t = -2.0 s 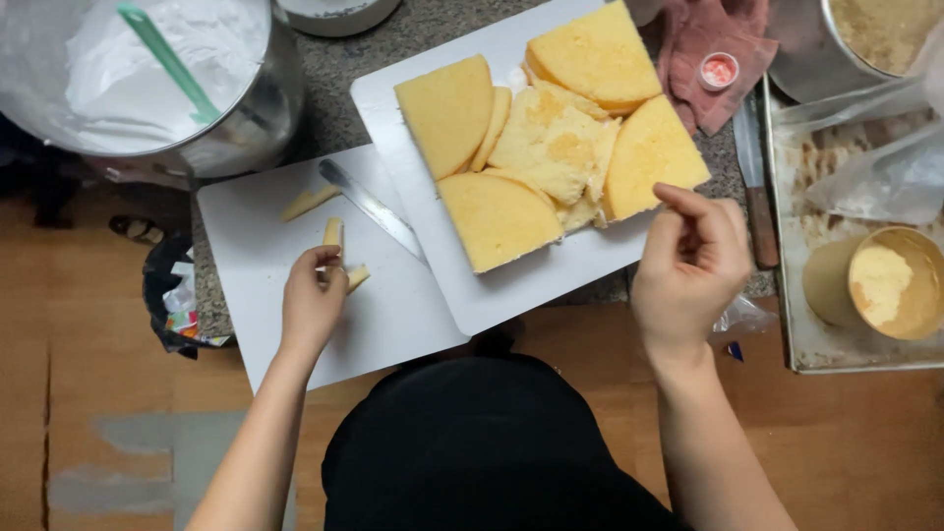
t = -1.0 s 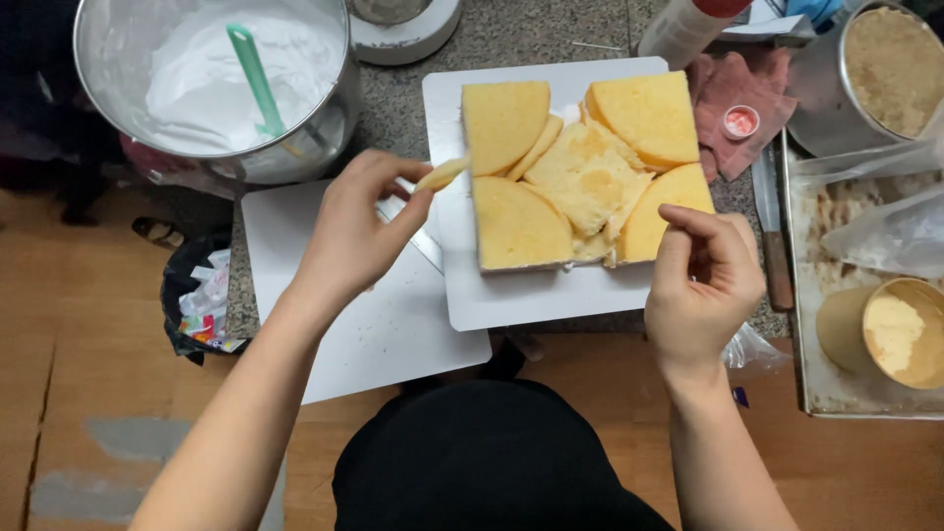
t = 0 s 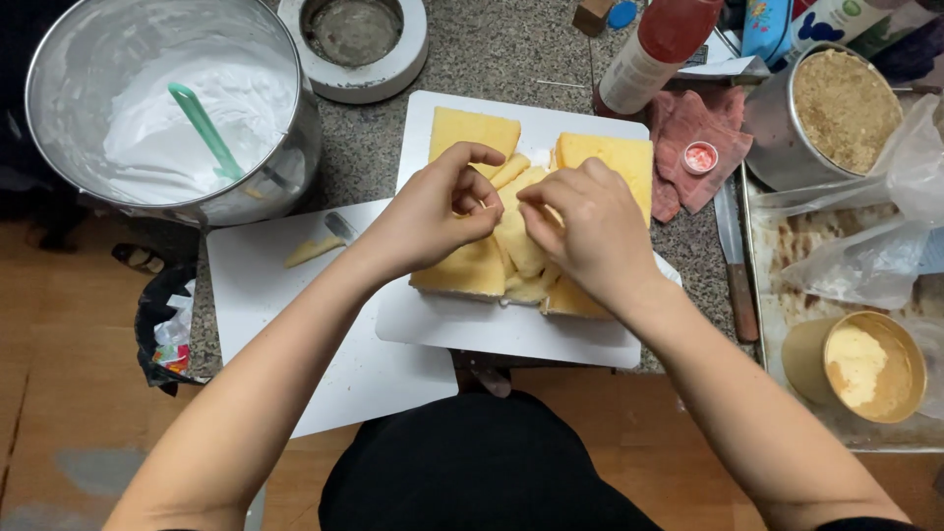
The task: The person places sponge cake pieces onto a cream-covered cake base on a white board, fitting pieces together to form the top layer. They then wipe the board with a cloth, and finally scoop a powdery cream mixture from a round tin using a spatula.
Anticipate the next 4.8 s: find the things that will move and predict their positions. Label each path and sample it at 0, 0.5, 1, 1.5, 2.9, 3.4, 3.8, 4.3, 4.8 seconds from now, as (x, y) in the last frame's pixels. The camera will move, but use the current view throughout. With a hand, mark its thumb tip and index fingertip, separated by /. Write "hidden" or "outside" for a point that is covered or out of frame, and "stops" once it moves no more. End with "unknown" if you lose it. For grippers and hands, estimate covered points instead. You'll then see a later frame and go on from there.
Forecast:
short sponge cake strip: (541, 165) (542, 134) (536, 131) hidden (592, 152) (583, 163) (582, 171) stops
curved sponge cake strip: (329, 276) (329, 276) (329, 276) (329, 276) (329, 276) (329, 276) (329, 276) (341, 282) (361, 271)
left hand: (491, 222)/(499, 167) (455, 202)/(451, 164) (453, 199)/(453, 162) (461, 198)/(460, 162) (515, 173)/(517, 139) (417, 225)/(419, 201) (339, 253)/(337, 234) (354, 301)/(334, 293) (367, 290)/(361, 281)
right hand: (524, 208)/(527, 201) (546, 117)/(546, 106) (545, 135)/(551, 121) (566, 127)/(564, 117) (602, 152)/(609, 138) (589, 173)/(600, 173) (593, 155)/(598, 154) (496, 238)/(501, 232) (421, 293)/(418, 276)

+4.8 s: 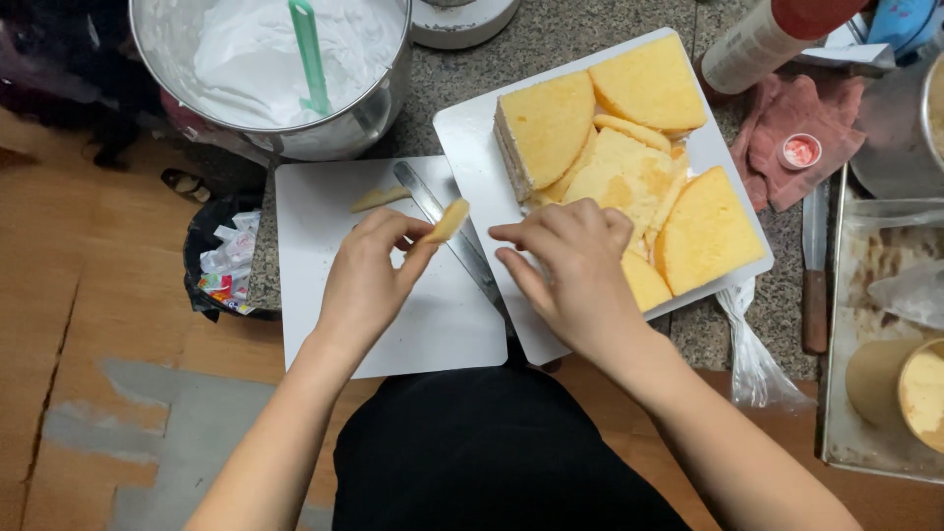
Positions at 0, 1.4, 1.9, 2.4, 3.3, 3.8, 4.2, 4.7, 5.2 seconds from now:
piping bag of white cream: (742, 327) (742, 327) (742, 327) (742, 327) (742, 327) (739, 276) (716, 288) outside (932, 385)
curved sponge cake strip: (447, 223) (496, 260) (491, 249) (521, 245) (520, 269) (501, 250) (473, 252) (483, 257) (491, 281)
left hand: (432, 246)/(427, 236) (493, 263)/(494, 244) (479, 254)/(475, 229) (509, 245)/(507, 221) (514, 288)/(527, 283) (489, 272)/(491, 259) (458, 259)/(455, 254) (463, 266)/(470, 262) (473, 283)/(481, 278)
right hand: (496, 256)/(494, 238) (669, 222)/(666, 220) (562, 197)/(562, 189) (559, 206)/(566, 197) (528, 276)/(533, 270) (757, 291)/(765, 274) (724, 304)/(714, 306) outside outside

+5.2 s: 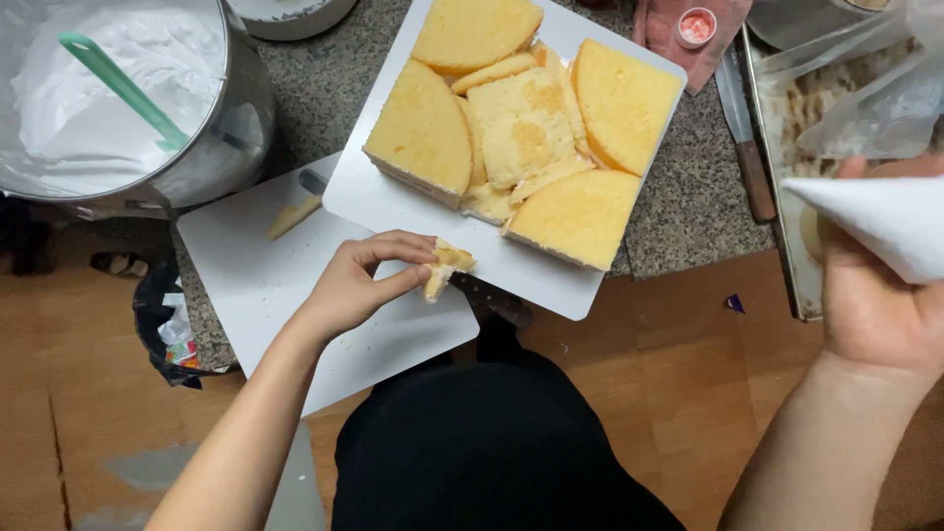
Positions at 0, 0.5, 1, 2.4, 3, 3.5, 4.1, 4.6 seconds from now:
piping bag of white cream: (885, 221) (704, 292) (644, 279) (662, 277) (837, 164) (703, 207) (689, 211) (689, 211)
curved sponge cake strip: (445, 267) (455, 292) (494, 315) (499, 318) (482, 296) (489, 271) (485, 263) (457, 266)
left hand: (427, 277)/(434, 268) (434, 299)/(442, 290) (476, 323)/(485, 309) (480, 325)/(489, 311) (457, 304)/(466, 298) (467, 278)/(475, 262) (470, 269)/(476, 257) (443, 260)/(455, 246)
right hand: outside (840, 277)/(736, 311) (683, 246)/(608, 279) (694, 241)/(617, 278) (905, 167)/(893, 150) (712, 187)/(684, 195) (500, 255)/(501, 238) (510, 202)/(521, 196)

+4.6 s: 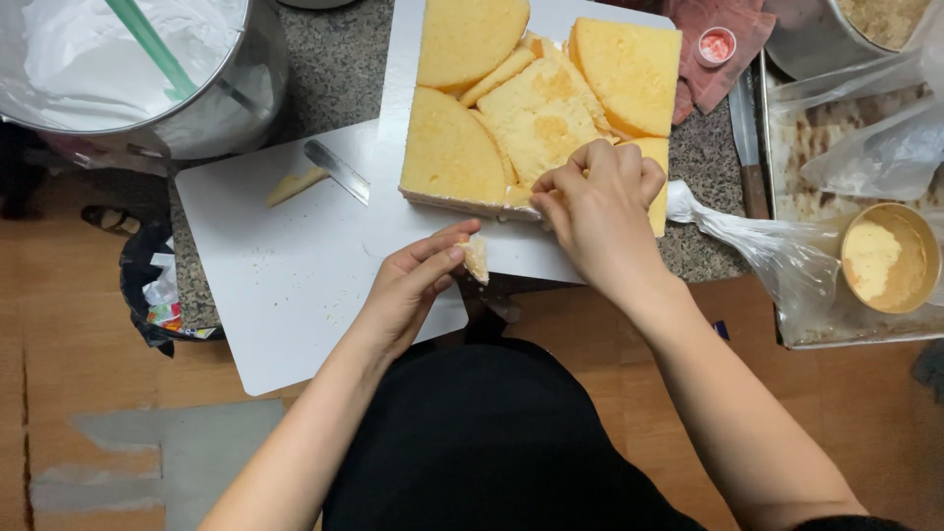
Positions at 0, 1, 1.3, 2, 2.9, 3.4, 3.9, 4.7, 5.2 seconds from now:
piping bag of white cream: (715, 224) (715, 224) (715, 224) (715, 224) (684, 205) (871, 200) (842, 170) (804, 177) (794, 185)
curved sponge cake strip: (475, 258) (452, 265) (451, 263) (455, 268) (452, 245) (351, 223) (378, 213) (360, 170) (361, 180)
left hand: (463, 252)/(474, 238) (439, 261)/(449, 240) (436, 261)/(446, 242) (439, 267)/(446, 251) (439, 245)/(440, 228) (332, 233)/(353, 207) (363, 224)/(378, 206) (344, 177)/(355, 170) (344, 189)/(349, 173)
right hand: (534, 198)/(546, 193) (524, 268)/(516, 204) (523, 268)/(513, 201) (530, 272)/(517, 199) (709, 210)/(677, 231) (936, 213)/(916, 187) outside/(860, 161) (846, 147)/(753, 197) (830, 148)/(753, 199)

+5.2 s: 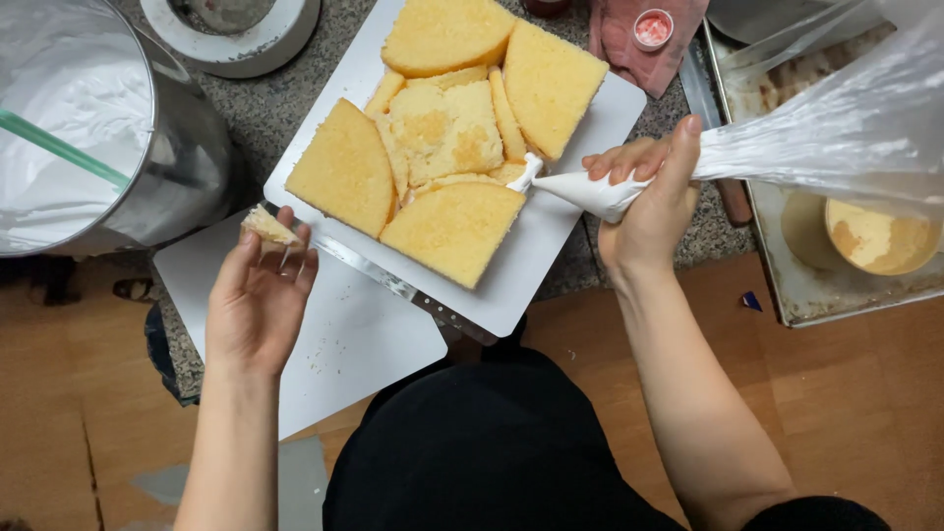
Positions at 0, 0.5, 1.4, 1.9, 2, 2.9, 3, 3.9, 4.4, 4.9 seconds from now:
piping bag of white cream: (679, 165) (667, 205) (647, 202) (654, 206) (652, 205) (691, 207) (694, 202) (556, 237) (399, 210) (356, 112)
curved sponge cake strip: (270, 226) (519, 157) (534, 158) (547, 158) (547, 159) (497, 156) stops
tapered sponge cake strip: (262, 247) (262, 247) (262, 247) (262, 247) (262, 247) (262, 247) (262, 247) (275, 247) (266, 269) (245, 282)
left hand: (249, 237)/(253, 222) (510, 151)/(509, 131) (516, 149)/(515, 142) (536, 175)/(530, 179) (535, 178)/(536, 172) (213, 226)/(218, 190) (221, 261)/(224, 236) (255, 261)/(255, 251) (257, 281)/(254, 276) (243, 304)/(235, 301)
right hand: (704, 122)/(646, 186) (712, 164)/(688, 195) (679, 163)/(665, 194) (682, 167)/(665, 196) (682, 167)/(665, 197) (772, 148)/(720, 197) (785, 144)/(741, 186) (718, 139)/(684, 196) (548, 67)/(540, 147) (408, 63)/(428, 142)

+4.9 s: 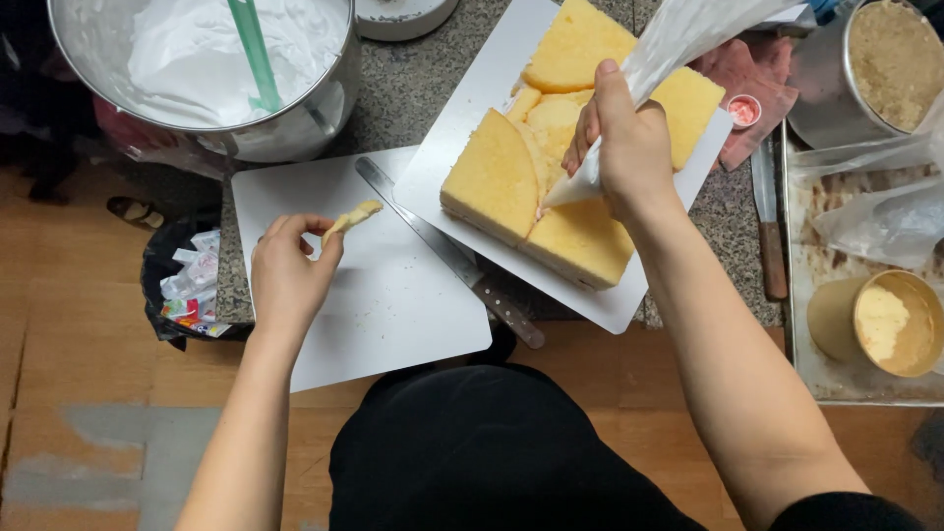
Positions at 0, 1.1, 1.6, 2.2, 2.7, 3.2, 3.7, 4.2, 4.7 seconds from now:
piping bag of white cream: (634, 89) (882, 178) (793, 175) stops
tapered sponge cake strip: (352, 218) (490, 220) (537, 209) (542, 213) (509, 207) (506, 213) (516, 209) (561, 187) (564, 112)
left hand: (337, 240)/(327, 235) (460, 239)/(457, 221) (512, 220)/(514, 207) (534, 221)/(540, 209) (507, 215)/(511, 202) (504, 221)/(509, 206) (517, 217)/(516, 202) (560, 212)/(551, 193) (513, 210)/(519, 184)
right hand: (615, 64)/(604, 137) (910, 127)/(853, 170) (709, 217)/(715, 218) (569, 218)/(566, 209) (592, 205)/(587, 210) (587, 229)/(599, 218) (644, 199)/(636, 194) (574, 211)/(572, 198) (580, 120)/(587, 125)

